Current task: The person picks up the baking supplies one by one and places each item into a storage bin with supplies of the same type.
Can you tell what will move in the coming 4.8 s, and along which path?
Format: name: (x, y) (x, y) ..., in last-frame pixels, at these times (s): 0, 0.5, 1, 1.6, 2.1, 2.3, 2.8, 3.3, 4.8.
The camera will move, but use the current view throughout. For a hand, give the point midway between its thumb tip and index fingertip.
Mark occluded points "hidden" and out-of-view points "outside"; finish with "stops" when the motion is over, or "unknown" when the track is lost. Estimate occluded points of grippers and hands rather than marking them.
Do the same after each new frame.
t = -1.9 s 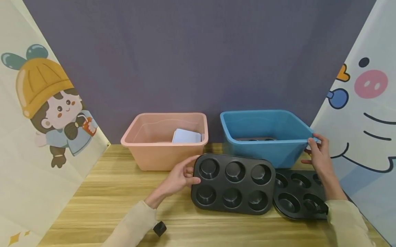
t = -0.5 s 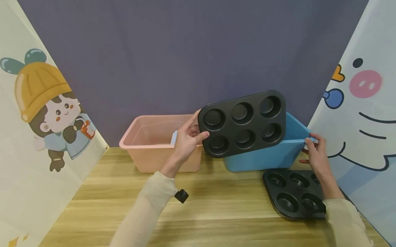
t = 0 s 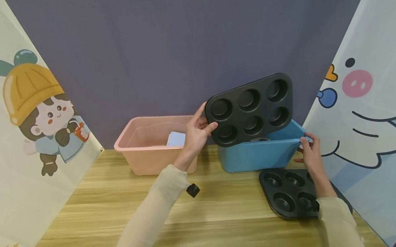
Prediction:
black six-cup muffin tin: (251, 112) (264, 105) (265, 111) (257, 123) (255, 128) (255, 128) (247, 137) stops
left hand: (215, 112) (229, 103) (236, 106) (237, 116) (240, 121) (241, 124) (250, 127) (261, 145) (266, 176)

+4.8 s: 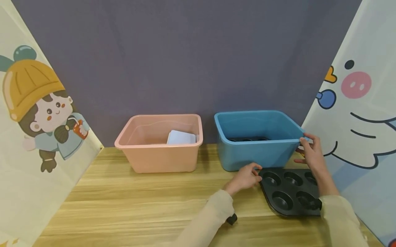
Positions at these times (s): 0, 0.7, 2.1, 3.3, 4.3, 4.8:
black six-cup muffin tin: (299, 191) (299, 190) (261, 191) (246, 187) (244, 176) (250, 161)
left hand: (265, 175) (271, 182) (233, 180) (219, 170) (223, 157) (223, 145)

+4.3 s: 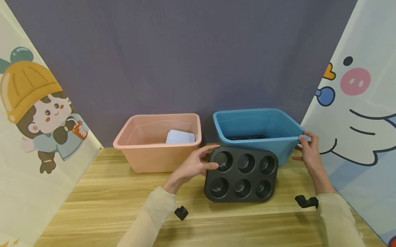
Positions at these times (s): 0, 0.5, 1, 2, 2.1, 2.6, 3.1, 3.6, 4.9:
black six-cup muffin tin: (243, 175) (249, 160) (256, 140) (266, 101) (265, 105) (262, 125) (261, 130) (263, 133) (250, 136)
left hand: (221, 156) (221, 144) (222, 128) (236, 90) (238, 92) (245, 111) (244, 117) (240, 125) (241, 129)

